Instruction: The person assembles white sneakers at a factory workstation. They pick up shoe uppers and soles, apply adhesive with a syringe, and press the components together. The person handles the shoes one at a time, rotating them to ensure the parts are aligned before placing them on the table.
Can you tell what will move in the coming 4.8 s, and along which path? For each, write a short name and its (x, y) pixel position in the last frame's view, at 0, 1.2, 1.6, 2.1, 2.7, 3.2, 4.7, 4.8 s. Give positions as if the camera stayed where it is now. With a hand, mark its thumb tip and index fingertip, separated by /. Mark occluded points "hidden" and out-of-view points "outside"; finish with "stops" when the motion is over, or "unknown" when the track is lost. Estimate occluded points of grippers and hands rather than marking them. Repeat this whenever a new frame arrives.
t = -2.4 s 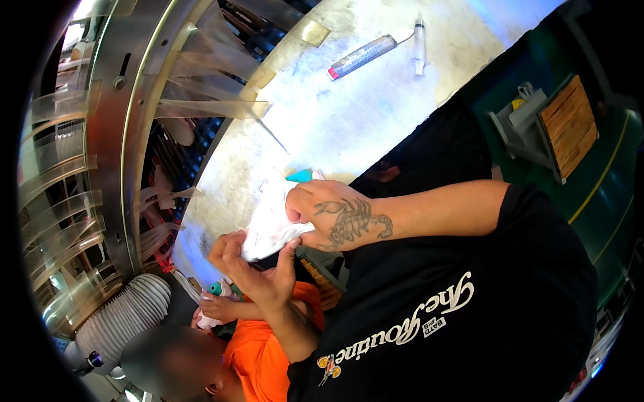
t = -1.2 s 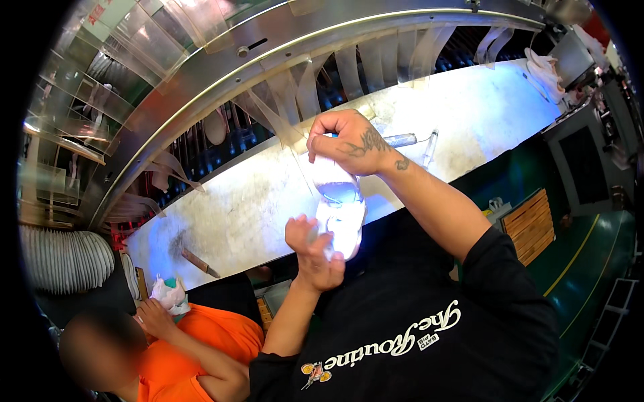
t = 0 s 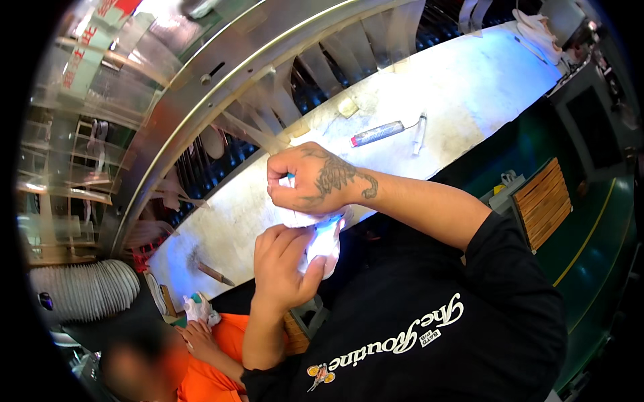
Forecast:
white and pink sneaker on a teal last: (314, 227) (303, 204) (308, 217) (325, 228) (328, 225) (289, 238) (301, 239) (301, 239)
left hand: (322, 261)/(312, 232) (328, 228)/(299, 214) (329, 245)/(299, 233) (341, 263)/(306, 242) (354, 261)/(323, 251) (306, 274)/(268, 250) (322, 275)/(282, 235) (321, 275)/(281, 236)
right hand: (276, 192)/(279, 186) (324, 229)/(324, 207) (335, 234)/(311, 206) (346, 256)/(330, 201) (338, 260)/(306, 187) (326, 275)/(299, 221) (328, 261)/(319, 230) (328, 262)/(317, 233)

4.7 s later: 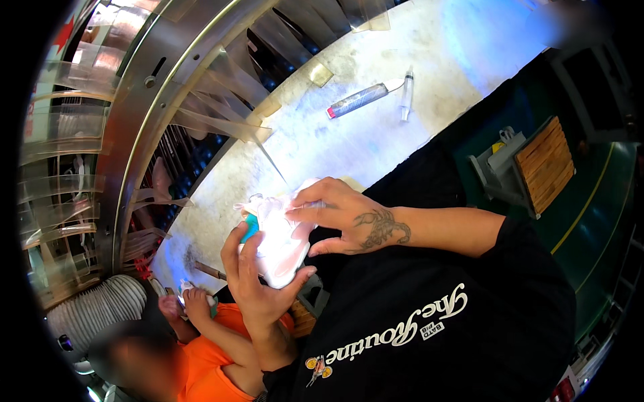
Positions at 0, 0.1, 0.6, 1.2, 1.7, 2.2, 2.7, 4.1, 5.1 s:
white and pink sneaker on a teal last: (283, 233) (283, 233) (294, 230) (311, 225) (309, 227) (279, 228) (284, 234) (271, 211) (279, 222)
clear plastic syringe: (406, 94) (406, 94) (406, 94) (406, 94) (406, 94) (406, 94) (406, 94) hidden (298, 233)
left hand: (311, 268)/(261, 233) (311, 269)/(261, 235) (341, 277)/(281, 231) (360, 287)/(296, 231) (330, 272)/(301, 238) (294, 269)/(264, 243) (303, 269)/(261, 251) (260, 231)/(212, 215) (280, 251)/(236, 239)
right hand: (317, 252)/(301, 222) (317, 254)/(299, 226) (321, 262)/(307, 230) (341, 262)/(334, 251) (328, 267)/(324, 244) (307, 255)/(293, 233) (296, 260)/(277, 206) (399, 110)/(406, 78) (306, 221)/(317, 242)

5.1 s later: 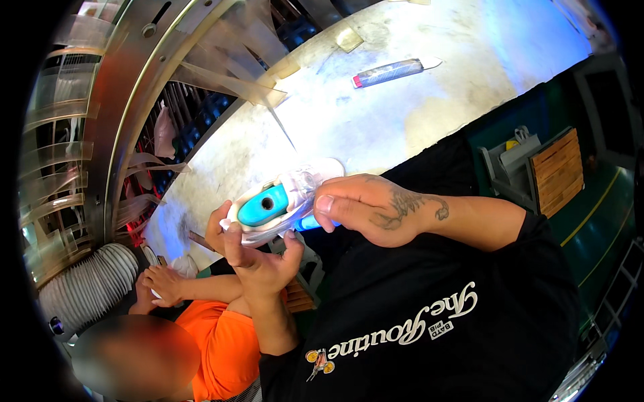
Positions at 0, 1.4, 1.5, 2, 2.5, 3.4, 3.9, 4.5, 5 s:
white and pink sneaker on a teal last: (287, 201) (289, 200) (288, 199) (287, 199) (278, 199) (290, 186) (298, 177) (290, 193) (296, 195)
clear plastic syringe: (314, 221) (320, 224) (324, 218) (323, 222) (322, 206) (453, 73) stops
blue-handled knife with a red end: (393, 72) (393, 72) (393, 72) (393, 72) (393, 72) (393, 72) (357, 77) (335, 128) (348, 135)
left hand: (284, 232)/(237, 221) (289, 237)/(242, 214) (287, 237)/(239, 214) (286, 232)/(237, 212) (287, 228)/(220, 203) (298, 231)/(239, 193) (299, 224)/(260, 185) (303, 227)/(264, 199) (306, 228)/(270, 180)
right hand: (323, 206)/(331, 229) (330, 207)/(342, 230) (331, 199)/(342, 223) (333, 198)/(343, 228) (330, 177)/(338, 210) (445, 97)/(444, 81) (350, 87)/(348, 70) (331, 74)/(324, 107) (352, 82)/(341, 114)

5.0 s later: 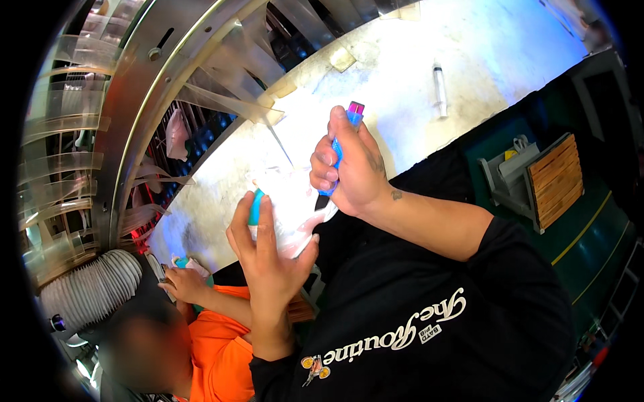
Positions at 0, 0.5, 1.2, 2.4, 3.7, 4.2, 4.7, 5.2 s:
white and pink sneaker on a teal last: (292, 209) (286, 209) (283, 202) (284, 197) (286, 194) (290, 186) (287, 191) (284, 192)
blue-handled knife with a red end: (337, 154) (326, 168) (328, 166) (330, 156) (369, 132) stops
left hand: (302, 240)/(267, 196) (302, 236)/(269, 191) (302, 225)/(267, 188) (301, 222)/(257, 184) (299, 211)/(260, 181) (299, 214)/(266, 176) (293, 219)/(264, 182) (298, 220)/(248, 190)
right hand: (341, 104)/(332, 134) (326, 117)/(319, 156) (335, 114)/(323, 149) (326, 106)/(329, 135) (296, 215)/(290, 159) (292, 215)/(297, 151) (287, 223)/(295, 154) (299, 232)/(300, 146)

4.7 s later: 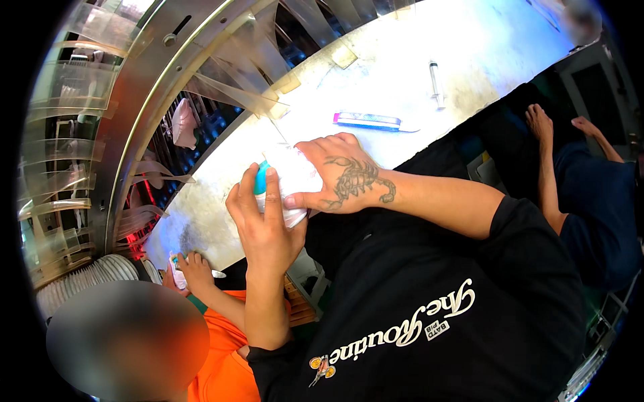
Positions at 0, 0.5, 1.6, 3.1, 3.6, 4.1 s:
white and pink sneaker on a teal last: (295, 179) (293, 179) (322, 181) (300, 156) (301, 159) (310, 157)
blue-handled knife with a red end: (372, 122) (372, 122) (367, 122) (341, 136) (341, 138) (350, 111)
left hand: (300, 208)/(275, 168) (307, 208)/(260, 174) (329, 187)/(287, 159) (319, 184)/(282, 149) (317, 187)/(284, 151) (316, 187)/(286, 154)
right hand: (295, 211)/(301, 145) (309, 219)/(306, 136) (369, 129)/(364, 105) (328, 102)/(338, 126) (327, 113)/(338, 129) (328, 118)/(336, 117)

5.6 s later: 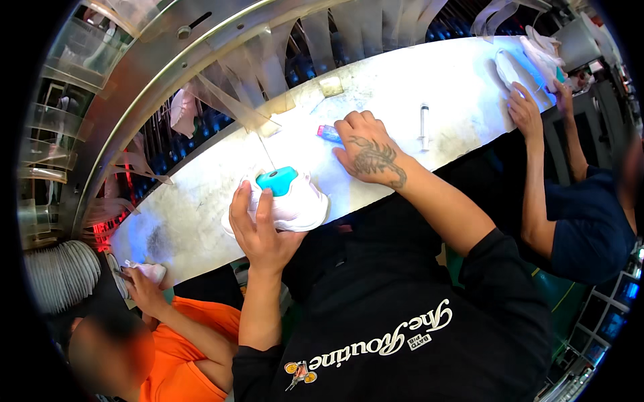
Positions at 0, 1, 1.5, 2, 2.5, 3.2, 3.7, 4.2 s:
white and pink sneaker on a teal last: (289, 201) (291, 201) (277, 231) (243, 240) (229, 240) (224, 186) (226, 187) (232, 189)
left hand: (304, 208)/(268, 189) (318, 211)/(265, 189) (272, 266)/(248, 180) (234, 266)/(225, 193) (203, 260)/(193, 239) (212, 215)/(208, 199) (210, 216)/(208, 202) (224, 221)/(204, 204)
right hand: (334, 149)/(338, 127) (301, 223)/(285, 159) (292, 249)/(260, 167) (252, 259)/(229, 190) (263, 217)/(262, 171) (346, 155)/(344, 134) (344, 166)/(341, 152) (344, 183)/(343, 177)

